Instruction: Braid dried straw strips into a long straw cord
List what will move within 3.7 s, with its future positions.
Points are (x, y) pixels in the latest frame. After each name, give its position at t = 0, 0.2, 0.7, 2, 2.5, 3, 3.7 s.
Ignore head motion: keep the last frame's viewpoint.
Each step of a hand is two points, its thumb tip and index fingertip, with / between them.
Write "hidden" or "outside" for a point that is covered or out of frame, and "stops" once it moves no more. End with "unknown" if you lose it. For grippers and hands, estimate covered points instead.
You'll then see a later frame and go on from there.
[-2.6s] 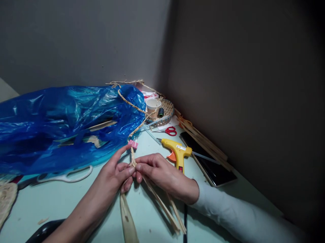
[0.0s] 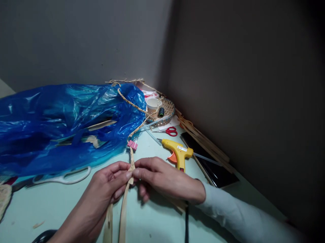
left hand: (138, 171)/(133, 171) (137, 170)/(133, 172) (135, 170)/(130, 182) (135, 170)/(126, 163) (127, 173)/(128, 160) (142, 170)/(138, 175) (140, 175)/(135, 179)
right hand: (135, 168)/(133, 177) (134, 169)/(136, 182) (139, 171)/(144, 186) (135, 171)/(145, 184) (136, 170)/(134, 182) (139, 171)/(138, 167) (138, 184)/(143, 194)

